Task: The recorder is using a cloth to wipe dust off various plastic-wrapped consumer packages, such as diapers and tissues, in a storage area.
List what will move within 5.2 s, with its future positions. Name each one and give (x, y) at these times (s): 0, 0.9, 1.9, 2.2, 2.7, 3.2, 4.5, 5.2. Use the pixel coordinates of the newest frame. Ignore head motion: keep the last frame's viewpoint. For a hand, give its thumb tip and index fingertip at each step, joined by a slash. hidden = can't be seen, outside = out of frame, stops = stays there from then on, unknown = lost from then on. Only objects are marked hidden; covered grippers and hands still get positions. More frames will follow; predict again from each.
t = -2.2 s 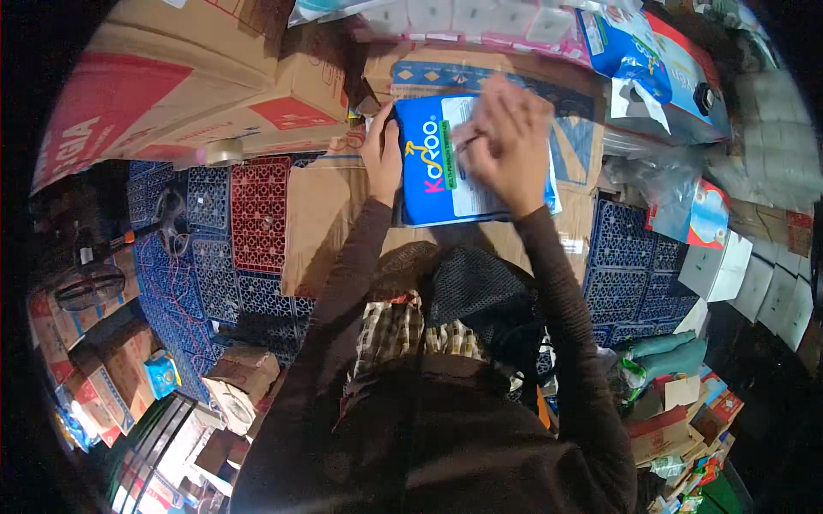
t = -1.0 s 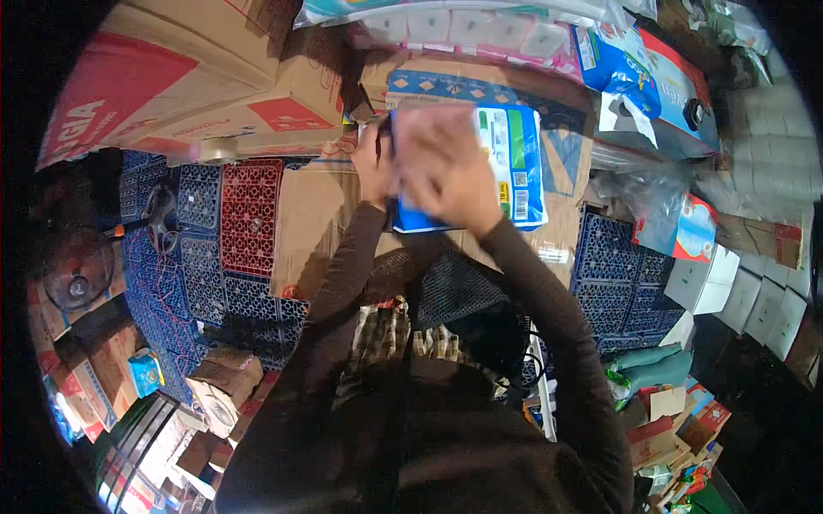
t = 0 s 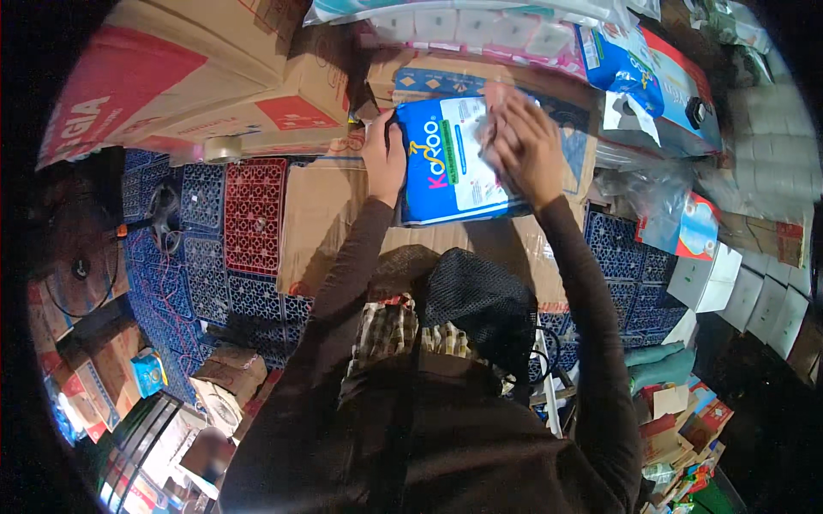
pinkish-brown patterned cloth: (503, 122) (407, 146) (556, 165) (588, 176) (601, 172) (494, 150) (453, 95) (451, 142)
blue Koroo diaper pack: (465, 159) (479, 160) (472, 161) (493, 129) (503, 127) (491, 141) (466, 166) (707, 120)
left hand: (393, 126)/(391, 112) (394, 130)/(390, 112) (393, 126)/(391, 110) (374, 105)/(399, 93) (376, 135)/(407, 144) (453, 158)/(437, 113) (466, 105)/(465, 79) (447, 171)/(442, 138)
right hand: (499, 141)/(502, 112) (409, 154)/(399, 128) (545, 136)/(552, 132) (556, 163)/(561, 141) (592, 162)/(608, 135) (527, 166)/(544, 147) (492, 197)/(494, 179) (735, 176)/(730, 166)

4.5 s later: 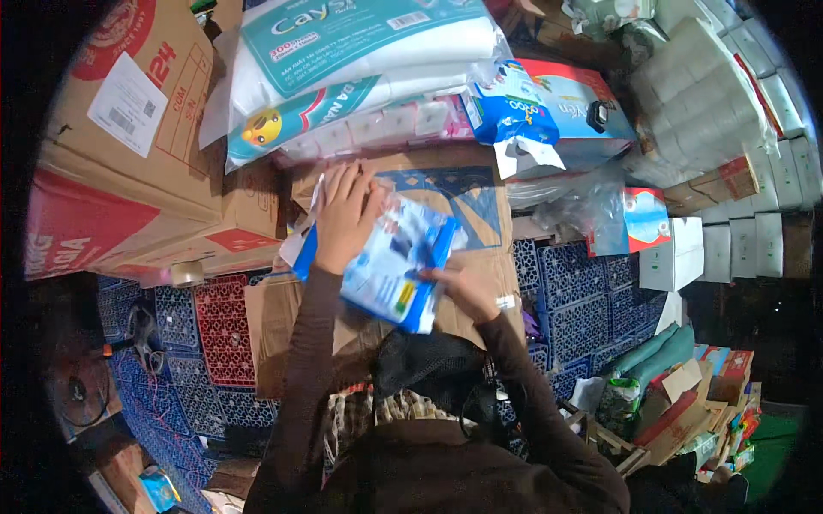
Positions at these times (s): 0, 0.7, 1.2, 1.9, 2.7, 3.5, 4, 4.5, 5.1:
pinkish-brown patterned cloth: (365, 193) (377, 234) (376, 235) (379, 229) (332, 206) (397, 213) (385, 223) (380, 234) (453, 205)
blue Koroo diaper pack: (386, 257) (607, 118) (565, 112) stops
blue Koroo diaper pack: (512, 113) (512, 113) (512, 113) (524, 104) (420, 236) (425, 251) (429, 246) (429, 245) (415, 254)
left hand: (378, 199)/(372, 175) (381, 261)/(369, 232) (383, 261)/(369, 232) (392, 263)/(371, 228) (353, 250)/(314, 207) (335, 199)/(353, 210) (339, 201)/(354, 220) stops
right hand: (423, 274)/(423, 256) (652, 155)/(645, 149) (554, 171)/(543, 168) (570, 127)/(557, 123) (479, 237)/(479, 249) (380, 208)/(390, 188) (391, 247)/(379, 224) (373, 256)/(363, 233) (449, 217)/(444, 185)

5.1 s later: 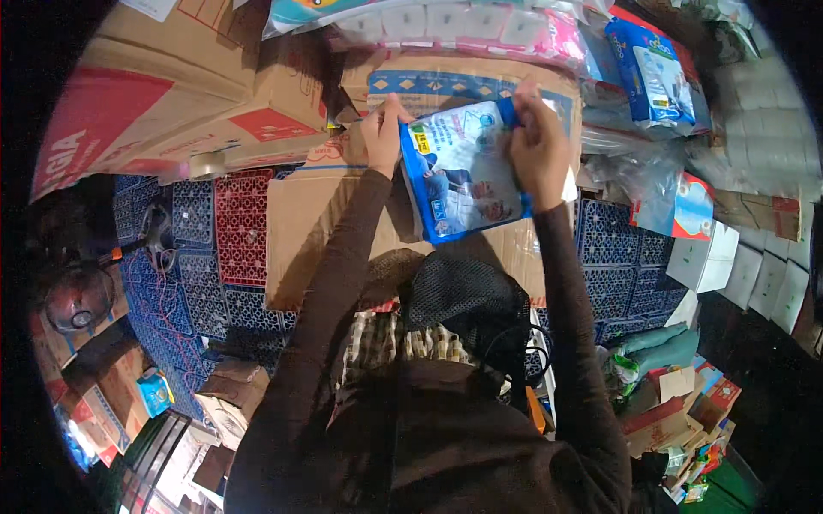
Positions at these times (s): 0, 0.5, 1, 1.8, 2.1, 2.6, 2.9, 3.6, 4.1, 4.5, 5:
pinkish-brown patterned cloth: (525, 128) (530, 134) (465, 173) (520, 115) (427, 169) (452, 172) (549, 172) (567, 213) (482, 94) (426, 153) (437, 120)
blue Koroo diaper pack: (473, 170) (472, 166) (483, 163) (469, 167) (491, 160) (488, 163) (478, 164) (470, 105) (446, 104) (448, 148) (448, 168)
left hand: (391, 95)/(407, 119) (393, 96)/(402, 119) (394, 97)/(402, 121) (394, 98)/(403, 122) (395, 100)/(407, 123) (397, 102)/(408, 120) (398, 103)/(402, 117) (345, 124)/(381, 136) (386, 110)/(388, 112) (397, 154)/(375, 135) (476, 168)/(471, 127)
right hand: (517, 139)/(519, 104) (525, 127)/(520, 102) (482, 207)/(458, 193) (508, 103)/(503, 85) (437, 197)/(413, 182) (465, 190)/(448, 180) (552, 178)/(553, 155) (579, 186)/(564, 164) (515, 103)/(531, 53) (522, 160)/(524, 129) (542, 187)/(528, 169)

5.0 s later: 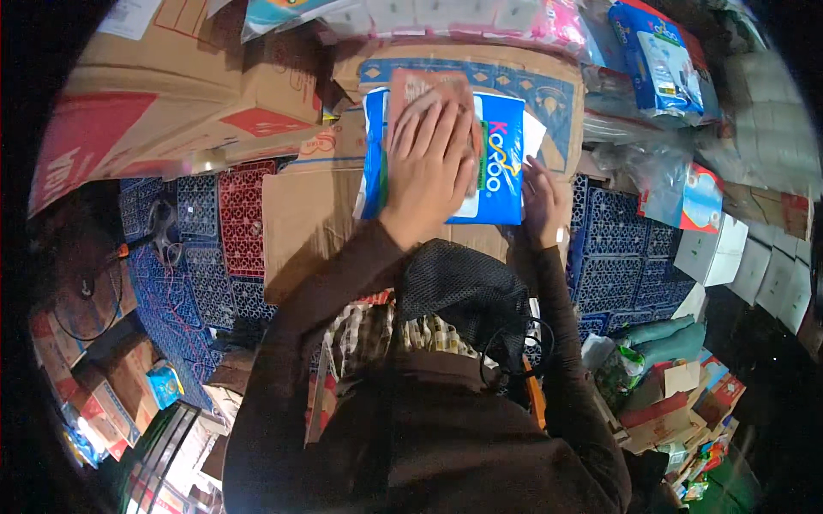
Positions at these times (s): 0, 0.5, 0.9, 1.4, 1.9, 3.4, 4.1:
pinkish-brown patterned cloth: (431, 109) (446, 148) (497, 93) (474, 122) (456, 125) (395, 115) (473, 91)
left hand: (472, 158)/(467, 116) (484, 206)/(492, 166) (545, 127)/(541, 108) (507, 191)/(519, 163) (488, 197)/(502, 163) (396, 149)/(394, 107) (454, 94)/(464, 75)
right hand: (544, 176)/(530, 158) (542, 178)/(529, 163) (542, 172)/(530, 159) (542, 174)/(529, 161) (542, 173)/(529, 161) (405, 138)/(403, 93) (471, 93)/(470, 63)

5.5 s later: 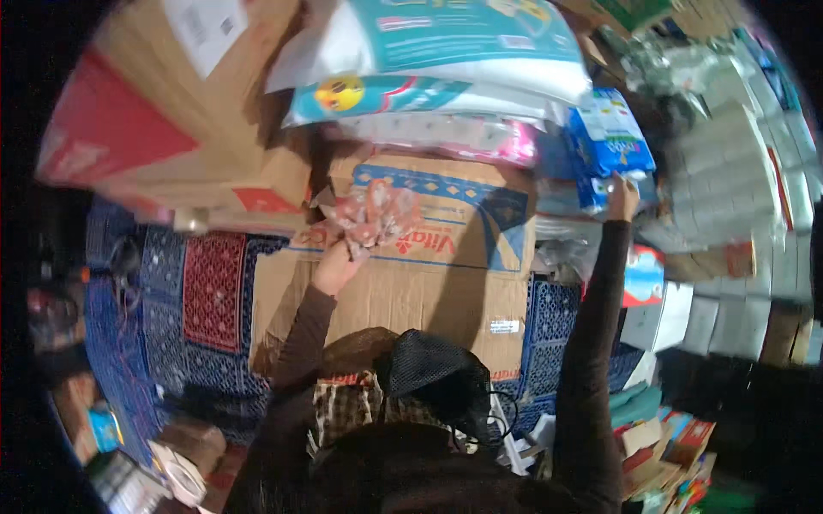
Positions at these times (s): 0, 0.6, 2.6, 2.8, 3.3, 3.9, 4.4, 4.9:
pinkish-brown patterned cloth: (370, 216) (380, 214) (412, 243) (423, 238) (436, 270) (486, 246) (492, 209) (467, 242)
teal and white Caysi dry wipes pack: (450, 39) (435, 30) (427, 257) stops
left hand: (362, 240)/(366, 227) (356, 227)/(360, 224) (343, 227)/(344, 201) stops
right hand: (612, 165)/(618, 173) (463, 72)/(474, 23) (406, 273)/(401, 242) (404, 278)/(397, 247) (417, 299)/(418, 263) (466, 266)/(475, 234) (491, 194)/(490, 177) (457, 266)/(455, 235)

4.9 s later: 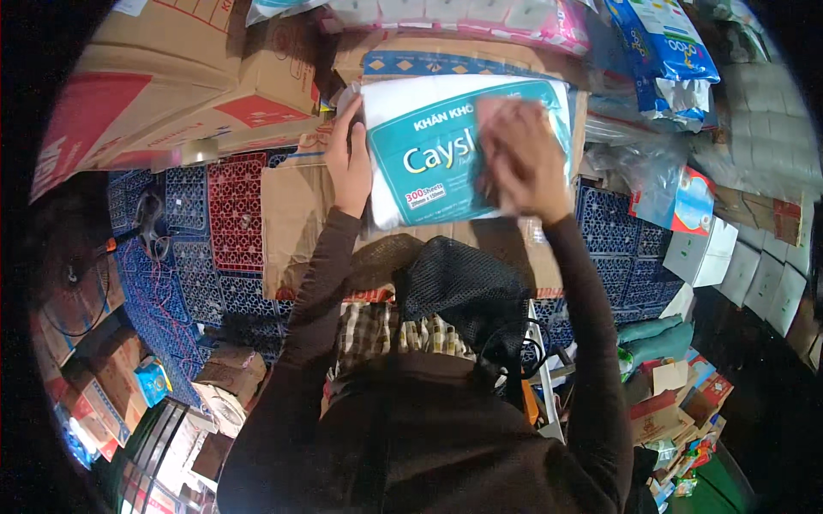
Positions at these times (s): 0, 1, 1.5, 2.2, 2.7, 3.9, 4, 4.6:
pinkish-brown patterned cloth: (508, 135) (439, 112) (396, 92) (416, 91) (526, 120) (602, 237) (603, 236) (502, 149)
teal and white Caysi dry wipes pack: (463, 150) (468, 146) (470, 144) (468, 145) (461, 147) (423, 177) (432, 170) (447, 150)
left hand: (358, 126)/(358, 101) (361, 126)/(356, 102) (360, 123)/(347, 92) (359, 127)/(350, 97) (358, 127)/(355, 108) (306, 145)/(327, 136) (325, 146)/(332, 135) (533, 168)/(521, 114)
right hand: (497, 162)/(493, 126) (433, 156)/(420, 121) (360, 113)/(364, 82) (394, 127)/(401, 90) (538, 111)/(558, 98) (656, 215)/(630, 208) (675, 207)/(640, 205) (550, 186)/(547, 185)

